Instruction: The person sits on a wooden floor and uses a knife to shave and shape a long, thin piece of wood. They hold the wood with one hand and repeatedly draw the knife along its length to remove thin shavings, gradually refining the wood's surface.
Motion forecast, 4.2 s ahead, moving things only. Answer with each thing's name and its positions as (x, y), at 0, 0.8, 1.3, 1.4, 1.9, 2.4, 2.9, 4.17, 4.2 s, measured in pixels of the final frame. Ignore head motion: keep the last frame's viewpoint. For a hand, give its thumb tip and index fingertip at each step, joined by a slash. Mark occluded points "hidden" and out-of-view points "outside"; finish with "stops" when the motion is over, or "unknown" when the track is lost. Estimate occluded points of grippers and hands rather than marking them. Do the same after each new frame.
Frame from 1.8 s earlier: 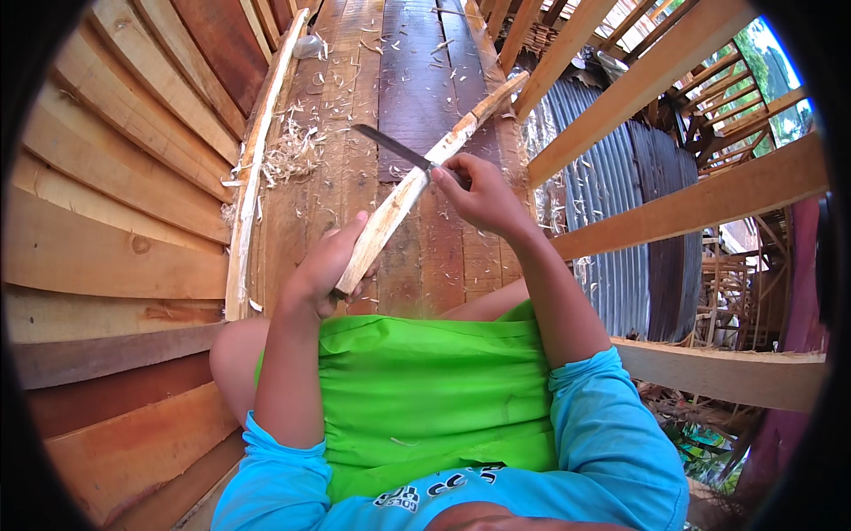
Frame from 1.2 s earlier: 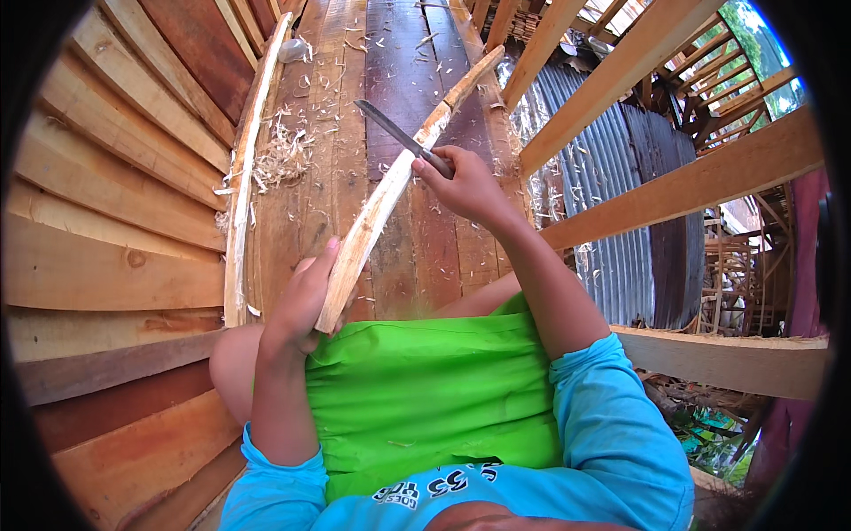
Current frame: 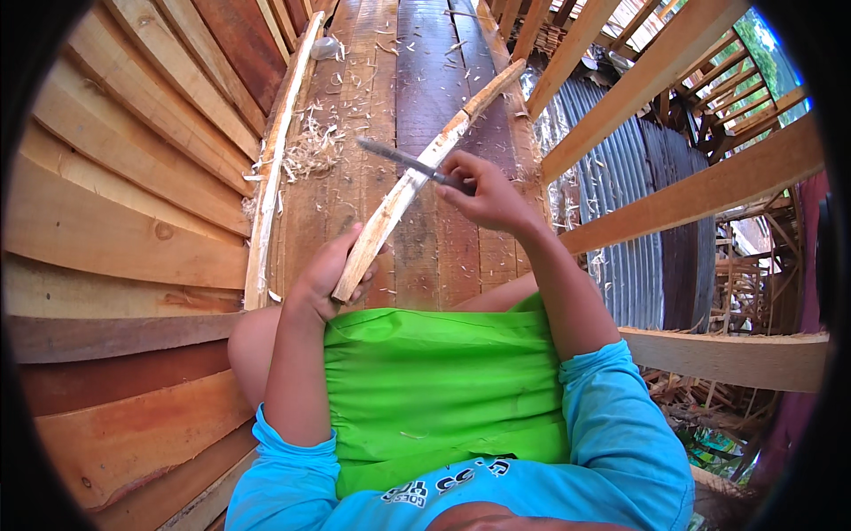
long pale wooden stick: (414, 181) (413, 176) (424, 172) (421, 169) (429, 174) (435, 164) (456, 139) (436, 151) (437, 153)
knife with dark steel blade: (418, 166) (381, 210) (415, 180) (409, 177) (461, 145) (450, 107) (521, 18) (410, 176) (411, 177)
left hand: (356, 221)/(385, 250) (350, 231)/(377, 253) (361, 231)/(387, 259) (358, 230)/(383, 257) (365, 232)/(390, 255) (376, 223)/(391, 244) (376, 216)/(391, 234) (366, 219)/(387, 234) (362, 219)/(384, 234)
right hand: (442, 190)/(449, 183) (418, 197)/(433, 219) (447, 170)/(453, 193) (445, 168)/(452, 191) (479, 152)/(483, 167) (459, 128)/(460, 156) (510, 27)/(502, 40) (443, 172)/(448, 201) (440, 174)/(444, 201)

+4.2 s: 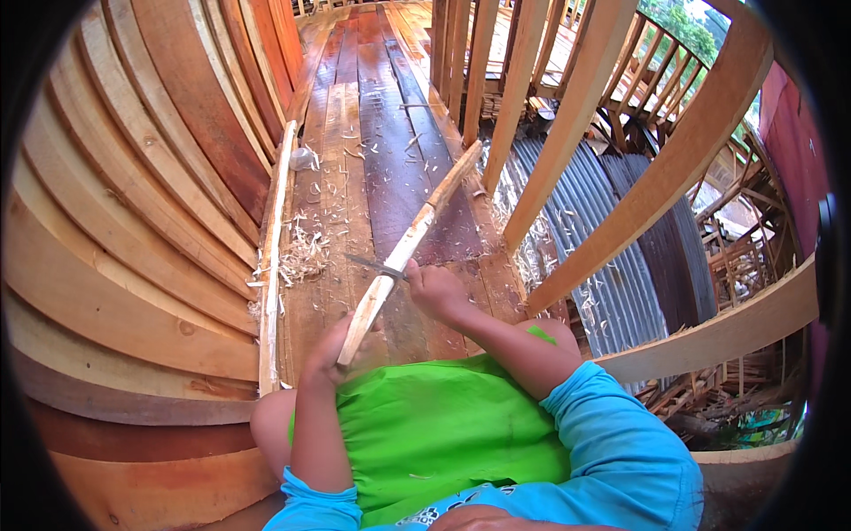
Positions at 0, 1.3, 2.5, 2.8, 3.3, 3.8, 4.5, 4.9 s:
knife with dark steel blade: (388, 271) (364, 303) (374, 298) (374, 305) (385, 278) (426, 237) stops
left hand: (353, 312)/(373, 322) (354, 329)/(371, 341) (354, 321)/(376, 339) (352, 320)/(366, 345) (351, 317)/(359, 346) (352, 319)/(361, 346) (359, 317)/(383, 332) (363, 316)/(386, 331)
right hand: (411, 264)/(421, 287) (398, 280)/(415, 302) (406, 278)/(419, 295) (412, 271)/(424, 290) (416, 269)/(431, 289) (438, 243)/(450, 261) (452, 223)/(459, 241) (445, 232)/(450, 247)

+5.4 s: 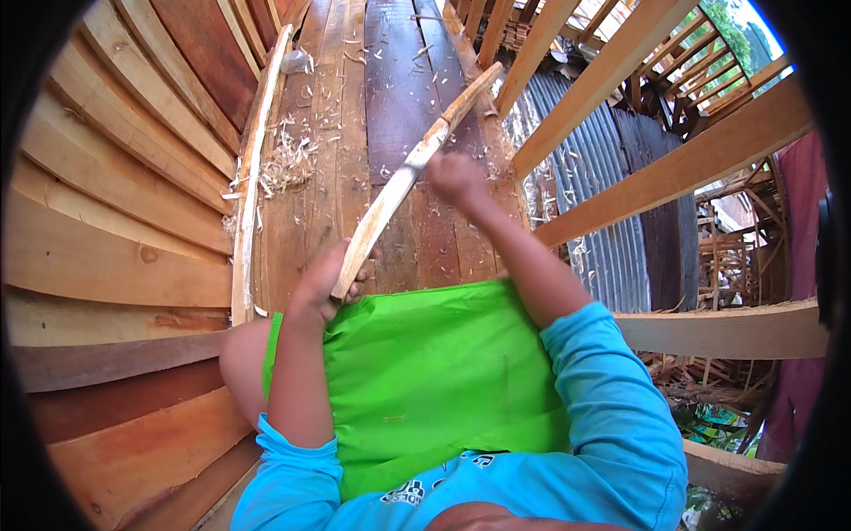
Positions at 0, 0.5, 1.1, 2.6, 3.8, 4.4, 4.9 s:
long pale wooden stick: (404, 175) (403, 170) (415, 161) (423, 166) (424, 175) (412, 168) (402, 166)
knife with dark steel blade: (415, 167) (411, 157) (438, 134) (455, 129) (440, 129) (421, 129) (422, 146)
left hand: (350, 239)/(374, 257) (357, 229)/(376, 244) (362, 234)/(385, 248) (367, 241)/(388, 257) (365, 244)/(390, 268) (354, 250)/(380, 267) (337, 235)/(360, 261)
right hand: (436, 157)/(442, 175) (432, 160)/(437, 185) (462, 142)/(462, 159) (469, 142)/(466, 162) (446, 132)/(449, 169) (426, 142)/(437, 173) (440, 157)/(443, 174)

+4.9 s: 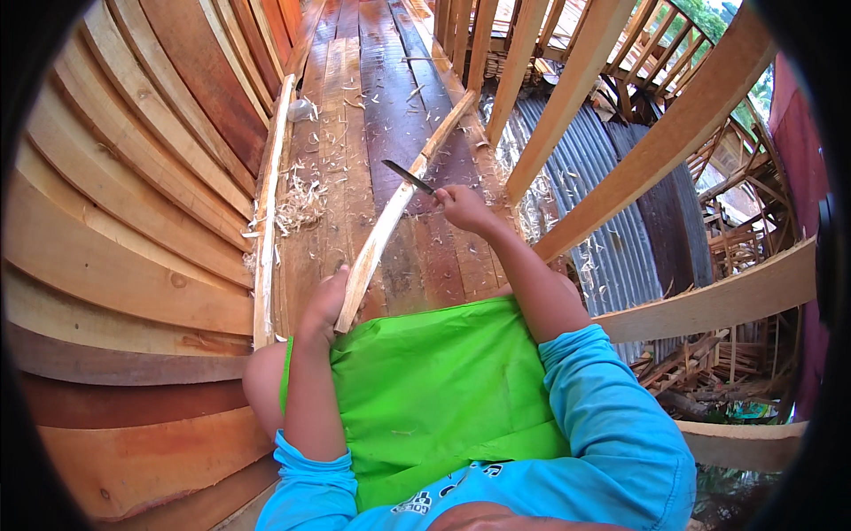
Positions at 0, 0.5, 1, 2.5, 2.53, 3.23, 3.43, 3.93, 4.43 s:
knife with dark steel blade: (416, 182) (396, 185) (414, 180) (416, 144) (417, 143) (413, 150) (414, 170) (408, 181) (407, 180)
left hand: (346, 266)/(369, 288) (339, 267)/(350, 289) (346, 265)/(354, 298) (312, 266)/(357, 262) (313, 265)/(358, 260) (339, 255)/(375, 269) (348, 259)/(366, 282) (346, 263)/(360, 287) (346, 265)/(360, 294)
right hand: (433, 190)/(438, 205) (415, 183)/(433, 198) (431, 182)/(448, 199) (407, 171)/(414, 192) (408, 168)/(416, 190) (418, 171)/(426, 193) (432, 179)/(435, 199) (419, 189)/(434, 209) (415, 193)/(431, 214)

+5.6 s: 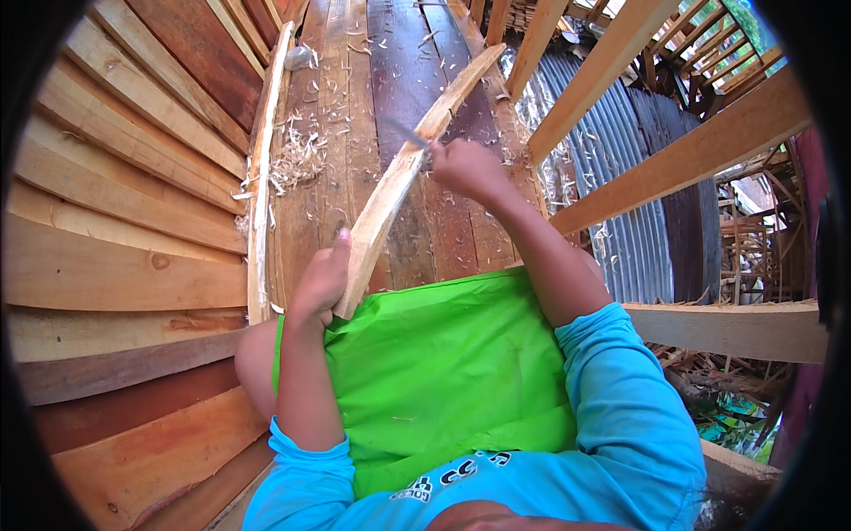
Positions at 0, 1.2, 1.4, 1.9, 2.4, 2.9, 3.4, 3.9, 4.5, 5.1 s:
knife with dark steel blade: (418, 141) (390, 175) (415, 146) (389, 179) (392, 176) (382, 185) (405, 117) (422, 136) (414, 151) (434, 131)
right hand: (429, 153)/(443, 178) (422, 169)/(434, 191) (425, 172)/(435, 191) (404, 186)/(428, 211) (404, 179)/(428, 207) (394, 183)/(434, 212) (424, 120)/(430, 133) (430, 154)/(451, 181) (435, 158)/(456, 174) (437, 141)/(460, 171)

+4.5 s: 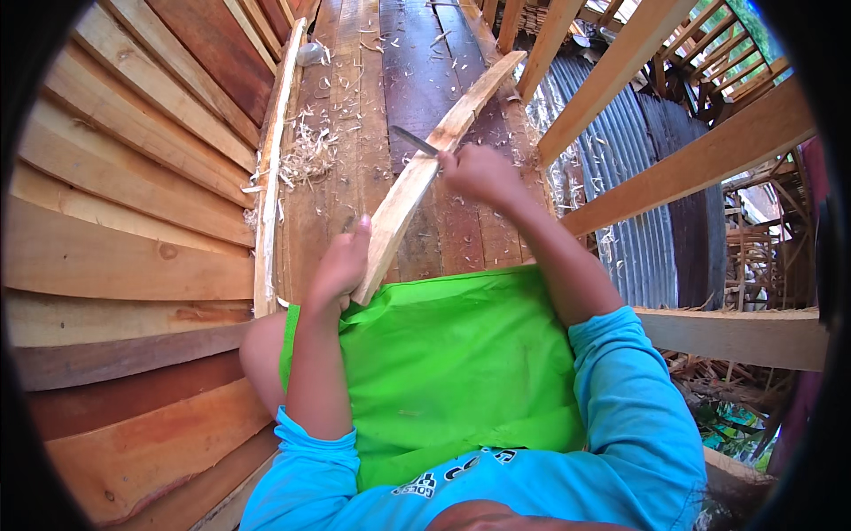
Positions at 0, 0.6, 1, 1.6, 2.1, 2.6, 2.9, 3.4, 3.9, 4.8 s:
knife with dark steel blade: (427, 149) (447, 129) (438, 119) (440, 127) (410, 154) (428, 136) (404, 166) (427, 150) (435, 138) (399, 185)
right hand: (448, 155)/(468, 173) (450, 139)/(472, 170) (440, 143)/(457, 168) (460, 141)/(473, 157) (435, 158)/(451, 179) (439, 155)/(454, 172) (435, 165)/(447, 181) (436, 170)/(445, 183) (430, 170)/(444, 189) (426, 186)/(438, 206)

